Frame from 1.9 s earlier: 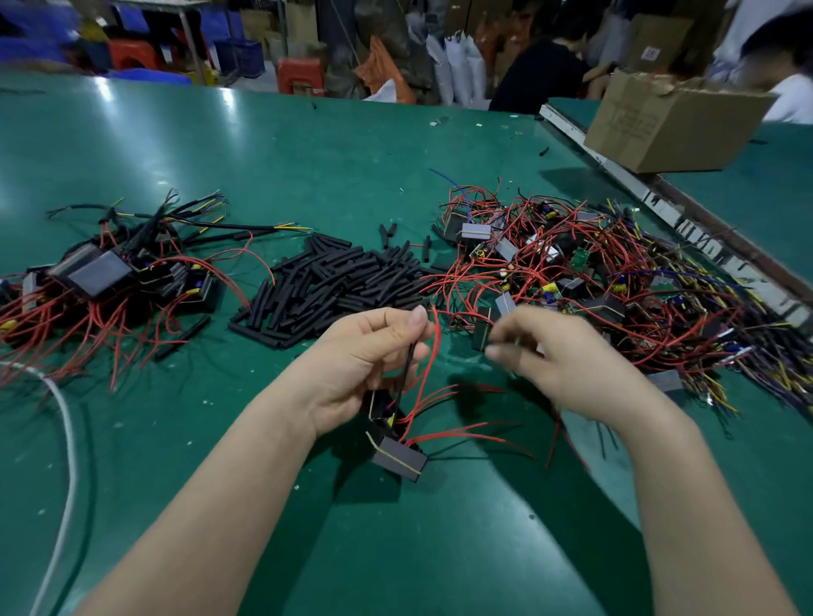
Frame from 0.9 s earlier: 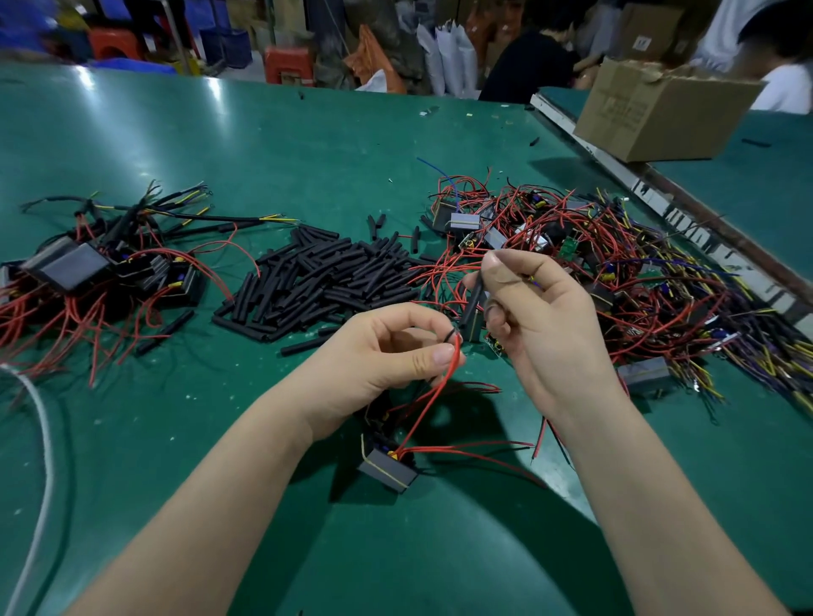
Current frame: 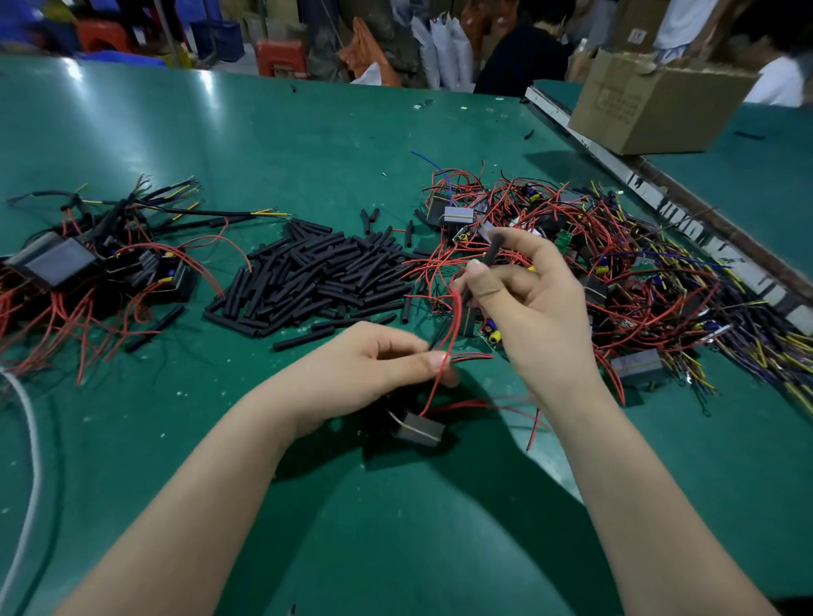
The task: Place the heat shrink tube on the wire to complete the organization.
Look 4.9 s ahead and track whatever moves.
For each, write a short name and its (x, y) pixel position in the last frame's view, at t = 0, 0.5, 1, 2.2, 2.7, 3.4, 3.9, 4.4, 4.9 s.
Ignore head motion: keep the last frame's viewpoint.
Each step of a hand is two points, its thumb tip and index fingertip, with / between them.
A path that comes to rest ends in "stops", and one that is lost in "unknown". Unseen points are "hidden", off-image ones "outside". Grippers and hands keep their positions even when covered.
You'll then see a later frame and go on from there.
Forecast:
grey electronic module with red wires: (413, 424) (420, 400) (430, 405) (295, 314) (371, 403) (371, 422) stops
black heat shrink tube: (480, 269) (449, 282) (455, 314) (266, 208) hidden hidden (403, 336) (389, 338) hidden
black heat shrink tube: hidden hidden hidden hidden hidden hidden (461, 270) (452, 272) (472, 255)
left hand: (449, 360)/(456, 381) (438, 336)/(417, 317) (454, 341)/(431, 358) (268, 217)/(291, 231) (424, 341)/(421, 358) (392, 347)/(411, 334) (401, 352)/(425, 317) (457, 342)/(418, 338) (435, 325)/(453, 341)
right hand: (465, 261)/(483, 236) (426, 305)/(452, 256) (474, 260)/(461, 276) (456, 312)/(449, 308) (420, 295)/(411, 287) (466, 248)/(435, 211) (456, 266)/(472, 244) (450, 268)/(464, 248) (466, 251)/(489, 226)

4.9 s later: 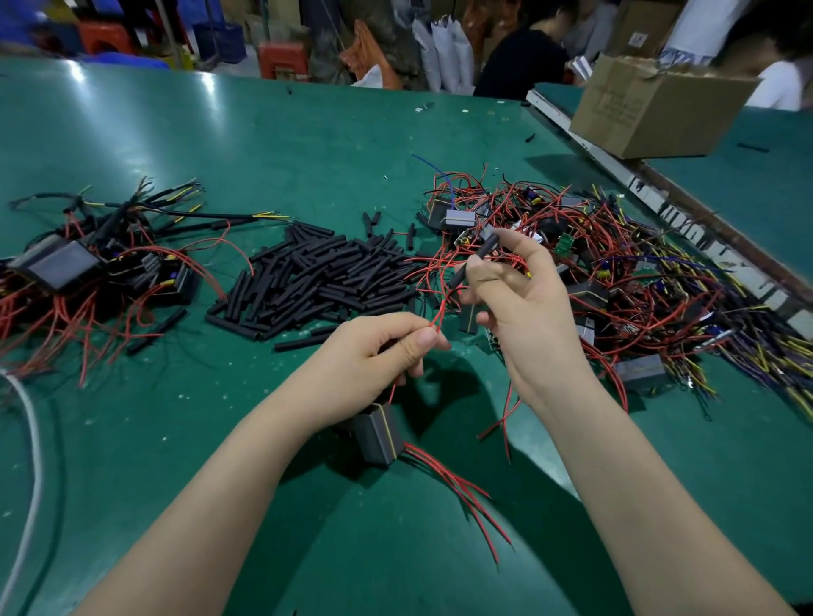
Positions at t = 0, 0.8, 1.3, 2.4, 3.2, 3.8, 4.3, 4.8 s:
grey electronic module with red wires: (375, 433) (367, 433) (372, 421) (386, 393) (396, 398) (386, 398) (407, 371) (395, 390)
black heat shrink tube: hidden hidden (379, 322) (407, 302) (404, 301) (424, 310) (445, 286) hidden
black heat shrink tube: (474, 260) (452, 276) (438, 298) (437, 282) (434, 318) (433, 317) (453, 292) hidden
left hand: (437, 331)/(455, 347) (424, 331)/(428, 356) (421, 322)/(415, 312) (424, 327)/(430, 358) (434, 335)/(426, 358) (447, 349)/(447, 371) (436, 302)/(417, 341) (434, 307)/(444, 320)
right hand: (468, 257)/(491, 231) (446, 279)/(463, 241) (427, 304)/(446, 273) (416, 303)/(453, 242) (467, 280)/(440, 294) (448, 275)/(430, 284) (471, 260)/(460, 261) (445, 276)/(434, 269)

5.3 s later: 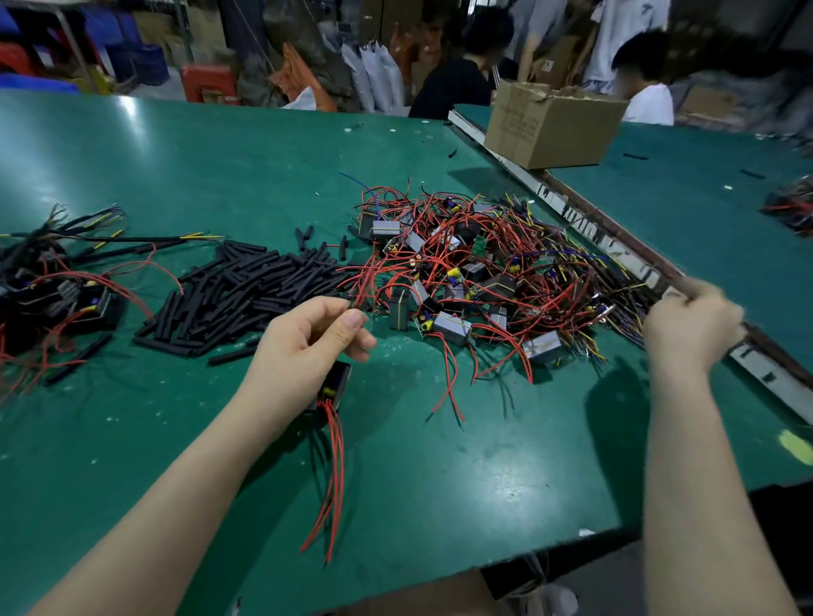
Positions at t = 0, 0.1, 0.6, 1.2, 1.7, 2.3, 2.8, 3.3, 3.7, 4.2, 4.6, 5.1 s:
grey electronic module with red wires: (330, 385) (329, 382) (323, 385) (314, 391) (313, 392) (310, 393) (311, 396) (316, 399) (325, 414) (320, 415) stops
black heat shrink tube: hidden hidden hidden hidden hidden hidden (296, 309) (296, 316) (318, 331) (314, 331) (311, 330) (306, 324)
black sleeved cable with yellow and blue wires: hidden hidden hidden hidden (640, 283) (419, 231) (388, 246) (398, 255) (415, 251) (424, 250) (386, 278) (393, 263)
left hand: (358, 313)/(365, 323) (352, 308)/(359, 315) (348, 305)/(356, 315) (341, 307)/(351, 310) (339, 306)/(349, 314) (339, 301)/(354, 305) (338, 296)/(343, 301) (327, 296)/(330, 307) (357, 320)/(358, 320) (345, 301)/(352, 318) (332, 309)/(335, 323) (336, 303)/(334, 325)
right hand: (675, 306)/(666, 287) (645, 332)/(644, 320) (646, 304)/(648, 323) (619, 299)/(613, 326) (643, 278)/(635, 278) (403, 242)/(401, 230) (375, 256)/(371, 242) (376, 275)/(379, 271) (384, 260)/(391, 264) (372, 265)/(398, 266) (362, 285)/(374, 294) (349, 307)/(351, 300)

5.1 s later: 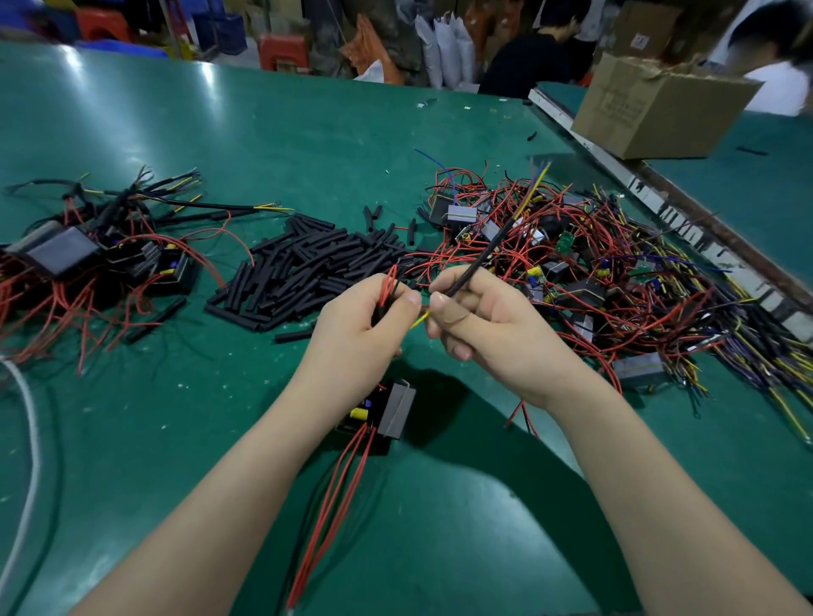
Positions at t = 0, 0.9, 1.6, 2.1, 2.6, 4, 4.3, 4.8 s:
grey electronic module with red wires: (381, 409) (387, 412) (391, 409) (393, 410) (395, 410) (406, 428) (386, 415) (384, 419)
black heat shrink tube: (380, 311) hidden hidden hidden hidden (404, 331) (390, 319) (402, 332)
black sleeved cable with yellow and blue wires: (484, 254) outside hidden hidden hidden hidden hidden hidden
black sleeved cable with ring terminal: hidden hidden hidden hidden hidden (482, 249) (481, 257) (531, 256)
left hand: (413, 292)/(409, 316) (416, 293)/(407, 328) (410, 287)/(400, 327) (411, 291)/(399, 329) (413, 287)/(420, 323) (457, 320)/(444, 346) (427, 300)/(434, 314) (451, 329)/(453, 321)
right hand: (428, 298)/(431, 291) outside (725, 343)/(729, 345) outside outside (468, 273)/(479, 238) (472, 275)/(472, 250) (525, 245)/(491, 249)

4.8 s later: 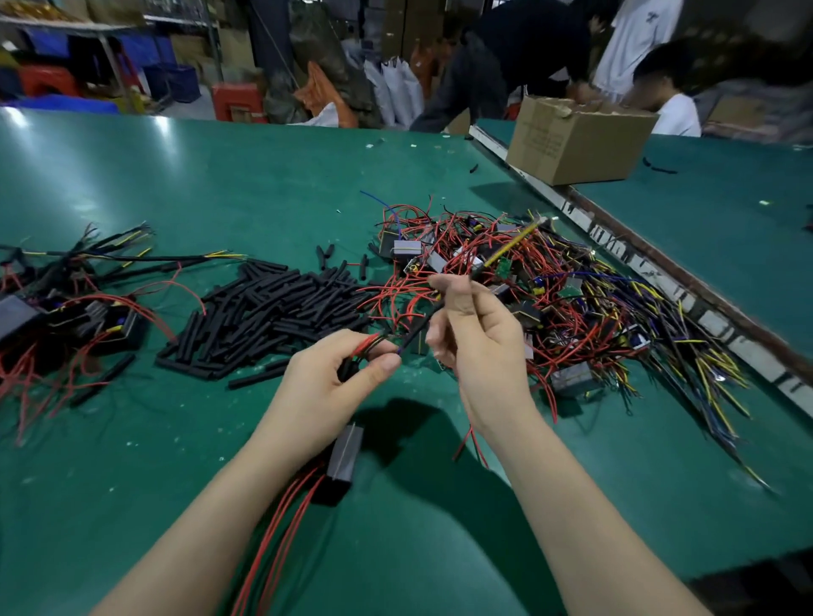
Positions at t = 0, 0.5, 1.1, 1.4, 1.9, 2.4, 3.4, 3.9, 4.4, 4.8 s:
grey electronic module with red wires: (338, 453) (335, 448) (330, 446) (329, 444) (340, 452) (339, 450) (340, 450) (340, 450) (360, 442) (360, 442)
black heat shrink tube: (349, 367) (331, 360) (319, 352) hidden hidden hidden hidden hidden hidden hidden
black sleeved cable with ring terminal: (457, 287) (426, 282) (441, 266) (438, 289) (446, 323) (462, 311) (456, 328) (422, 376) (423, 380) (420, 390)
left hand: (395, 359)/(397, 352) (383, 347)/(382, 345) (364, 330)/(366, 346) (341, 315)/(350, 336) (341, 312)/(368, 344) (365, 320)/(369, 340) (363, 331)/(376, 345) (364, 339)/(372, 351) (357, 324)/(355, 346) (356, 326)/(365, 337)
right hand: (451, 278)/(422, 284) (392, 314)/(381, 318) (392, 300)/(386, 300) (380, 319)/(373, 318) (364, 341)/(367, 336) (393, 315)/(396, 313) (381, 331)/(388, 326) (371, 351)/(378, 349) (369, 340)/(384, 342) (376, 347)/(375, 335)

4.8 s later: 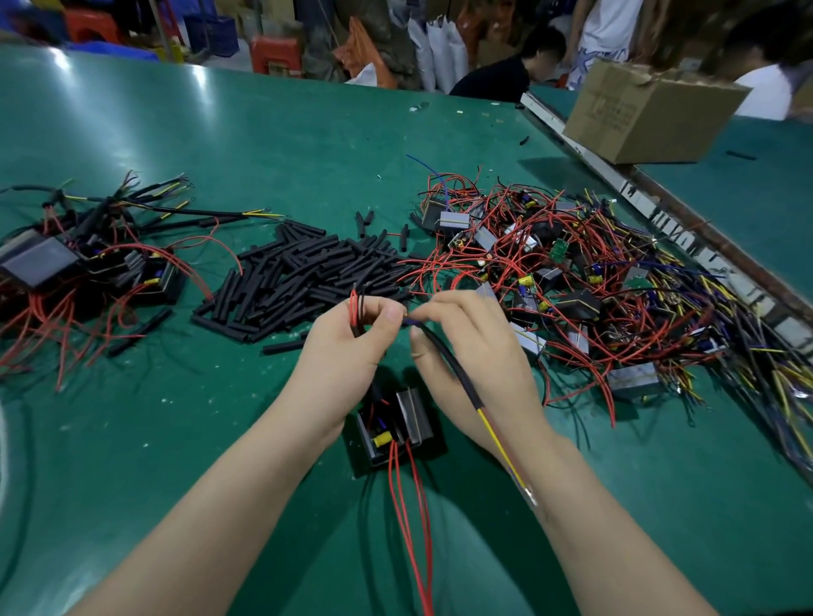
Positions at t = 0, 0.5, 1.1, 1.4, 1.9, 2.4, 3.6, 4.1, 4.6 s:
grey electronic module with red wires: (395, 425) (397, 433) (396, 434) (397, 438) (398, 437) (407, 450) (407, 468) stops
black heat shrink tube: hidden hidden hidden hidden (383, 365) (400, 372) (400, 389) (400, 389) (399, 400)
black heat shrink tube: hidden hidden hidden hidden (371, 372) (387, 378) (390, 398) (386, 401) (388, 409)
black sleeved cable with ring terminal: (462, 377) (488, 271) (501, 269) (504, 268) (521, 276) (521, 273) (516, 287) (522, 269) (516, 258)
left hand: (398, 301)/(407, 314) (410, 308)/(421, 329) (403, 293)/(426, 297) (422, 306)/(422, 311) (383, 282)/(406, 296) (404, 294)/(423, 318) (420, 314)/(436, 308) (423, 305)/(438, 283) (435, 315)/(447, 296)
right hand: (419, 326)/(418, 313) (428, 316)/(420, 333) (431, 318)/(425, 334) (430, 323)/(423, 338) (449, 306)/(441, 323) (433, 315)/(424, 332) (424, 318)/(418, 328) (437, 315)/(424, 336) (442, 315)/(432, 337)

